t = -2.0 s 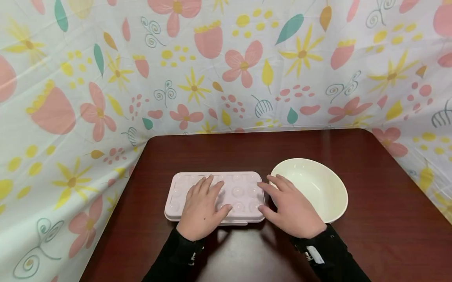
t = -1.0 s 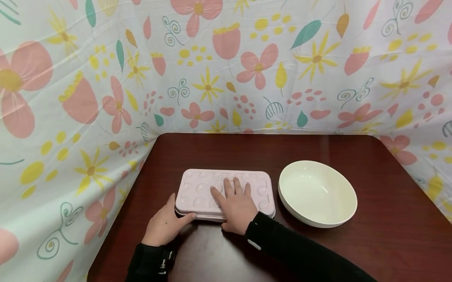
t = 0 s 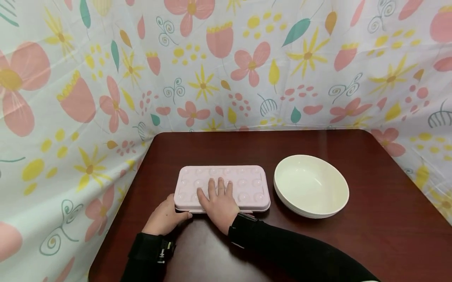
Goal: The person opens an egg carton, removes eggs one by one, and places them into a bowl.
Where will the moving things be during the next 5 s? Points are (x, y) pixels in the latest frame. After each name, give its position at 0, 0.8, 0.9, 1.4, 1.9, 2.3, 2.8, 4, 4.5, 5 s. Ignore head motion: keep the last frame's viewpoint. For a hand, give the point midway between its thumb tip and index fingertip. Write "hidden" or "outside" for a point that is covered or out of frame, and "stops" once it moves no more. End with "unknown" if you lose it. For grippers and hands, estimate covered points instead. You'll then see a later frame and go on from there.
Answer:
pink plastic egg carton: (222, 190) (223, 189) (223, 189) (222, 187) (221, 185) (222, 182) (221, 172) (223, 169) stops
left hand: (192, 205) (191, 203) (193, 202) (191, 200) (192, 200) (191, 196) stops
right hand: (212, 195) (214, 204) (215, 205) (215, 202) (218, 184) (220, 167) (220, 138) (229, 135) (230, 132) (232, 145)

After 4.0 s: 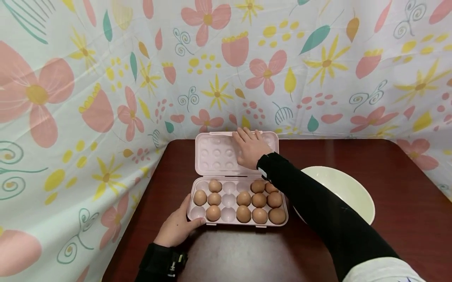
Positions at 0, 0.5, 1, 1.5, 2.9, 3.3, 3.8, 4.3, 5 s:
brown egg: (200, 198) (200, 198) (200, 198) (200, 198) (210, 191) (239, 199) (260, 205) (305, 203) (307, 209)
left hand: (204, 205) (203, 205) (205, 205) (207, 190) (221, 190) (250, 197) (270, 204) (269, 204) (256, 206)
right hand: (243, 143) (243, 141) (246, 154) (246, 189) (253, 199) (252, 199) (262, 205) (308, 200) (307, 205)

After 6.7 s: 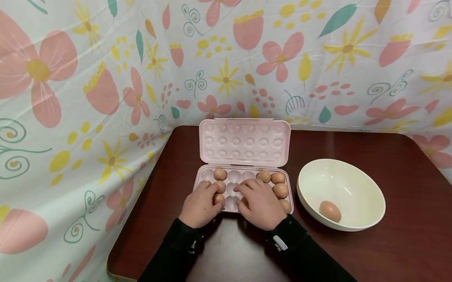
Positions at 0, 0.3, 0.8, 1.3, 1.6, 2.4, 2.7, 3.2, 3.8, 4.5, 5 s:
brown egg: (220, 201) (219, 200) (220, 195) (245, 191) (273, 189) (325, 192) (320, 195) (318, 198) (320, 193) (324, 187) (324, 187)
left hand: (228, 197) (229, 198) (232, 195) (253, 190) (281, 186) (324, 196) (320, 199) (316, 201) (308, 200) (253, 180) (235, 184)
right hand: (243, 196) (243, 198) (244, 196) (259, 195) (277, 189) (323, 191) (318, 193) (317, 197) (312, 190) (266, 182) (264, 185)

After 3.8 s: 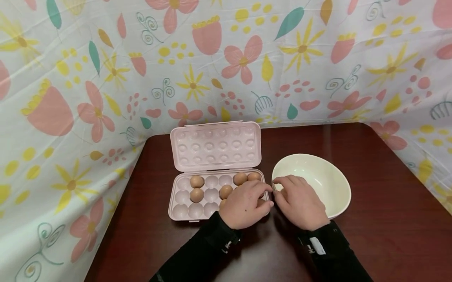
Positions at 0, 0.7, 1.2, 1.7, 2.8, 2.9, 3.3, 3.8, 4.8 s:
brown egg: (197, 195) (197, 195) (197, 195) (198, 192) (196, 190) (197, 189) (209, 189) (224, 191) (259, 186)
left hand: (278, 197) (226, 183) (210, 189) (207, 189) (205, 189) (207, 188) (219, 186) (234, 186) (260, 185)
right hand: (282, 187) (239, 184) (237, 187) (236, 189) (238, 189) (238, 189) (233, 189) (231, 193) (263, 185)

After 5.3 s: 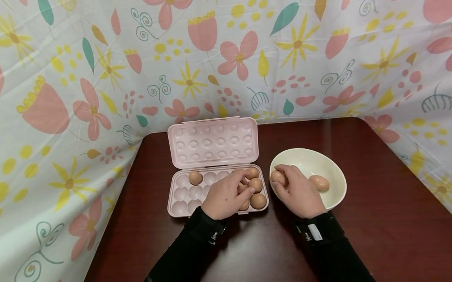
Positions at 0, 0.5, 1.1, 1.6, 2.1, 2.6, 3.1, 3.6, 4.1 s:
brown egg: (278, 178) (281, 183) hidden hidden (298, 197) stops
left hand: (259, 181) (256, 185) (252, 186) (245, 184) (224, 177) (211, 170) (209, 176) stops
right hand: (283, 175) (283, 178) (285, 180) (271, 176) (255, 178) (252, 180) stops

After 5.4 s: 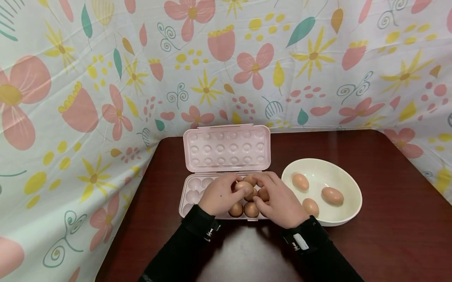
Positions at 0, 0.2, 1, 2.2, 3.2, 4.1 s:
brown egg: (244, 189) (249, 192) (263, 190) (293, 194) hidden hidden
left hand: (253, 187) (262, 188) (268, 190) (258, 190) (248, 190) (247, 193)
right hand: (259, 188) (258, 189) (268, 188) (297, 189) (294, 182) (271, 185)

